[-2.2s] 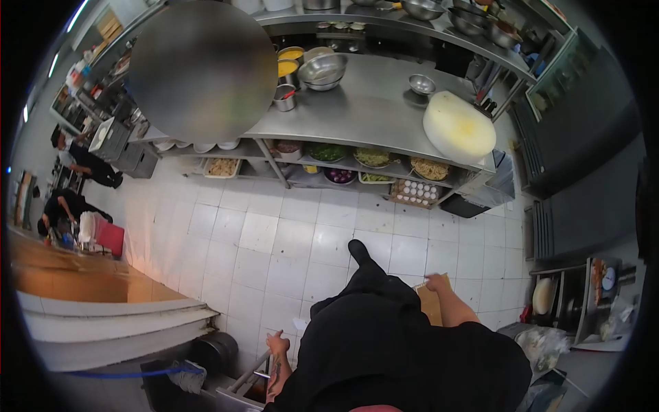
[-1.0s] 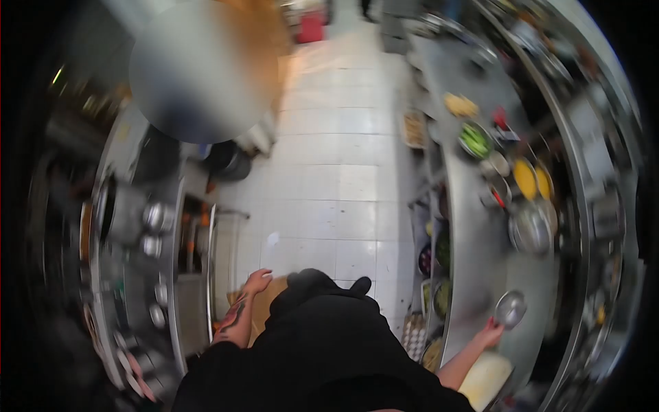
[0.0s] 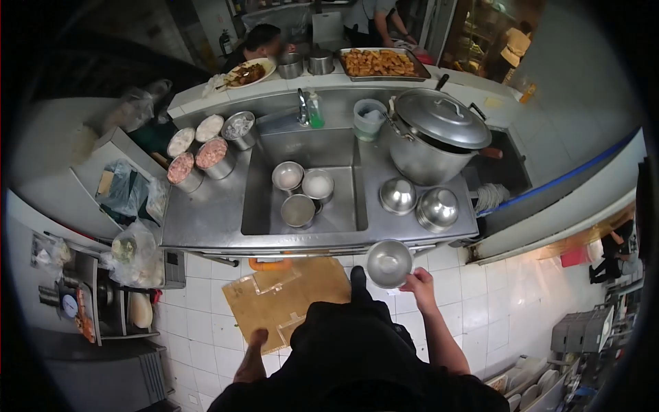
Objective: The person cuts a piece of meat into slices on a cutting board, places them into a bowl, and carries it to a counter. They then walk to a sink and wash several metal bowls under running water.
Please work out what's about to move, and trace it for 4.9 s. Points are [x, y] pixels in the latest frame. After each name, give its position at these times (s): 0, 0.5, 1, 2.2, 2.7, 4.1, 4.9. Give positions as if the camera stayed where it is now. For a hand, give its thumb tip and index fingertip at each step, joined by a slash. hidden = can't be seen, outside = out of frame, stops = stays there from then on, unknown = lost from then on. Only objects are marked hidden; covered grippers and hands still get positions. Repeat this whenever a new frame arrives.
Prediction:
small steel bowl: [389, 264] [316, 220] [296, 197] [321, 178] [287, 140] [312, 154] [314, 152]
left hand: [265, 328]/[265, 328] [295, 344]/[292, 342] [284, 327]/[285, 325] [234, 305]/[234, 302] [228, 207]/[233, 203] [303, 159]/[298, 146] [306, 161]/[301, 147]
right hand: [407, 272]/[411, 275] [334, 220]/[336, 220] [314, 203]/[317, 203] [327, 182]/[330, 183] [302, 138]/[298, 117] [318, 172]/[317, 175] [312, 165]/[316, 168]

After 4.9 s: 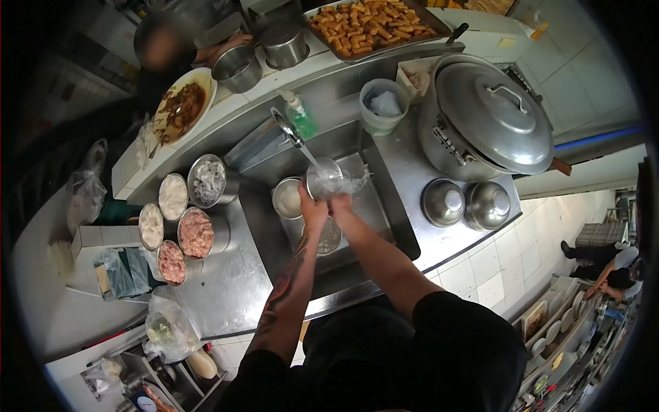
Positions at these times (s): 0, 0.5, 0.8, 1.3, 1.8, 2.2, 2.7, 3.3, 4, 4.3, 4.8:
small steel bowl: [324, 179] [323, 186] [324, 188] [321, 187] [311, 180] [313, 184] [321, 178] [325, 171] [390, 203] [443, 200] [441, 200]
left hand: [318, 193]/[303, 176] [316, 204]/[304, 184] [314, 200]/[303, 182] [311, 199]/[301, 186] [310, 198]/[295, 183] [304, 190]/[296, 179] [312, 182]/[304, 167] [323, 152]/[319, 149] [371, 198]/[373, 200] [433, 213]/[422, 195] [288, 210]/[276, 212]
right hand: [323, 187]/[327, 185] [327, 185]/[336, 187] [326, 183]/[334, 186] [324, 188]/[336, 185] [329, 180]/[337, 182] [325, 211]/[315, 191] [340, 198]/[323, 182] [317, 163]/[312, 164] [404, 199]/[412, 183] [449, 199]/[464, 184] [447, 208]/[456, 193]

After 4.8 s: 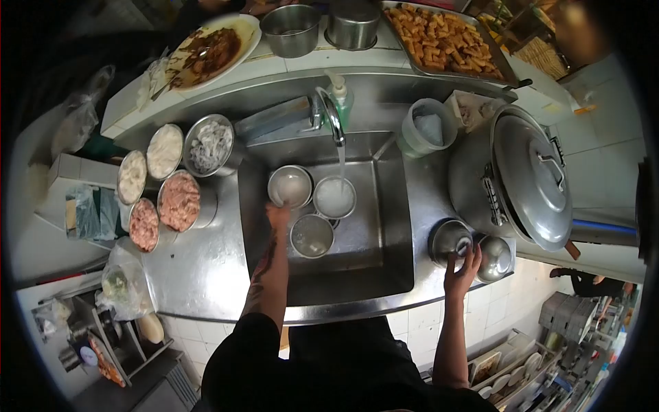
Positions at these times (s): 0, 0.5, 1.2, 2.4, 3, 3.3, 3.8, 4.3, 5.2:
small steel bowl: [289, 186] [299, 184] [348, 185] [334, 184] [339, 192] [345, 188] [336, 181] [356, 227] [451, 243]
left hand: [284, 200]/[269, 197] [289, 178]/[289, 171] [360, 171]/[359, 158] [327, 196]/[310, 173] [332, 203]/[316, 174] [336, 199]/[324, 172] [327, 167]/[325, 157] [301, 233]/[296, 222] [322, 185]/[320, 180]
right hand: [455, 253]/[470, 241] [332, 167]/[331, 164] [363, 166]/[354, 165] [332, 204]/[328, 207] [355, 199]/[363, 192] [347, 223]/[339, 199] [339, 193]/[337, 194] [370, 234]/[371, 215] [462, 258]/[468, 245]

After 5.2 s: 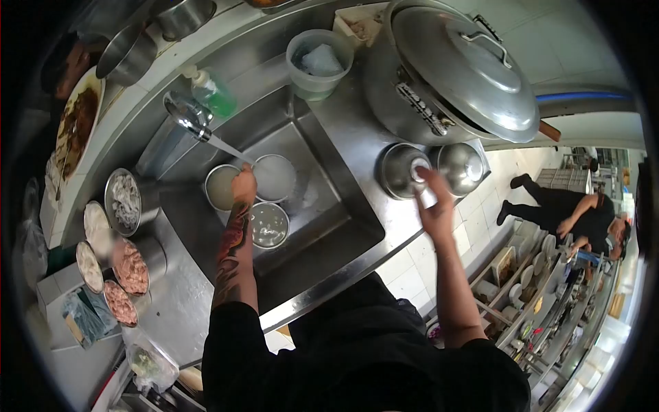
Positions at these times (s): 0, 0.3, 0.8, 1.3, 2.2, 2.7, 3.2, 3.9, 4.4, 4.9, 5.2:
steel mixing bowl: [273, 177] [267, 178] [264, 167] [267, 190] [264, 182] [364, 187] [457, 169] stops
cylindrical steel container: [267, 226] [267, 226] [267, 226] [267, 226] [267, 226] [267, 226] [267, 226] [268, 225] [279, 221] [267, 212] [255, 188]
left hand: [250, 171]/[246, 168] [254, 178]/[251, 173] [262, 157]/[256, 142] [264, 146]/[270, 139] [244, 177]/[244, 174] [256, 198]/[254, 200] [256, 206]/[252, 200] [254, 233]/[254, 238] [260, 234]/[261, 241] [249, 179]/[249, 181] [248, 146]/[248, 135]
right hand: [419, 186]/[420, 169] [302, 220]/[302, 207] [272, 156]/[262, 158] [279, 136]/[269, 147] [277, 213]/[264, 194] [392, 187]/[388, 162] [479, 171]/[486, 162] [308, 256]/[304, 246] [278, 245]/[279, 241] [258, 175]/[262, 180] [250, 137]/[242, 146]

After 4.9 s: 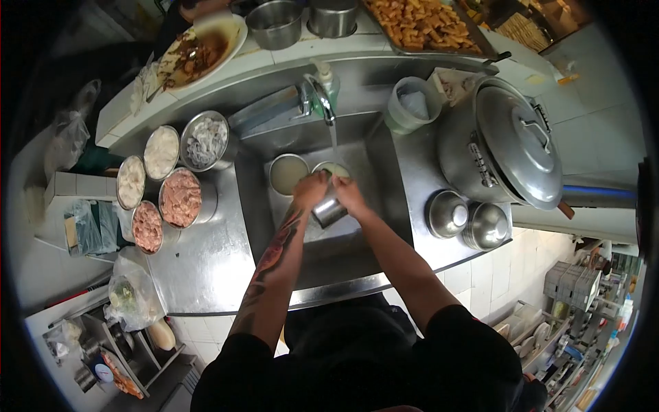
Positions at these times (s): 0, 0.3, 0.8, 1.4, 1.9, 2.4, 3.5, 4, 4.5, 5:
cylindrical steel container: [328, 206] [331, 182] [337, 167] [336, 166] [339, 182] [338, 173] [341, 155] [341, 173] [330, 161] [334, 157]
left hand: [326, 173]/[321, 175] [339, 146]/[339, 138] [348, 149]/[346, 138] [348, 155]/[344, 145] [330, 140]/[341, 144] [322, 147]/[319, 140] [319, 143]/[306, 135] [318, 148]/[324, 139] [325, 168]/[329, 169] [295, 158]/[315, 152]
right hand: [333, 173]/[332, 179] [342, 140]/[330, 145] [353, 130]/[340, 131] [352, 145]/[341, 145] [352, 170]/[339, 171] [338, 150]/[340, 155] [371, 157]/[359, 160] [374, 175]/[358, 176] [337, 138]/[336, 149] [316, 167]/[313, 167]

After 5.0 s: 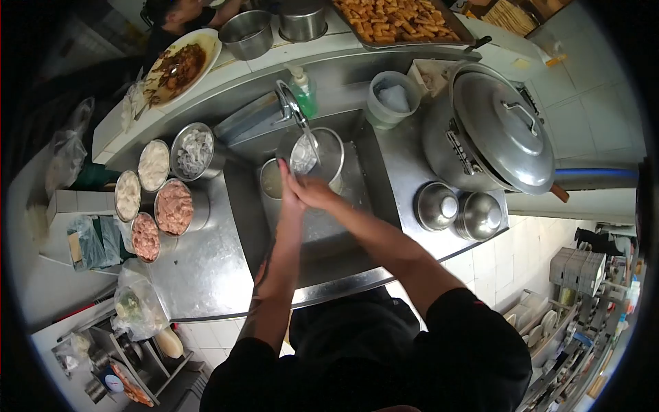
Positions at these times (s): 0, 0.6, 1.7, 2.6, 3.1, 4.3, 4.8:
cylindrical steel container: [316, 158] [316, 159] [308, 162] [210, 267] [197, 273] stops
cylindrical steel container: [272, 178] [272, 178] [272, 178] [272, 178] [272, 188] [326, 164] [316, 180]
left hand: [280, 162]/[299, 154] [287, 155]/[296, 150] [281, 163]/[289, 164] [203, 270]/[185, 262] [223, 265]/[218, 256] [344, 145]/[335, 131] [319, 139]/[319, 137]
right hand: [298, 169]/[297, 169] [294, 183]/[293, 170] [306, 163]/[308, 170] [294, 206]/[294, 199] [276, 211]/[276, 211] [343, 119]/[327, 125] [327, 130]/[321, 141]

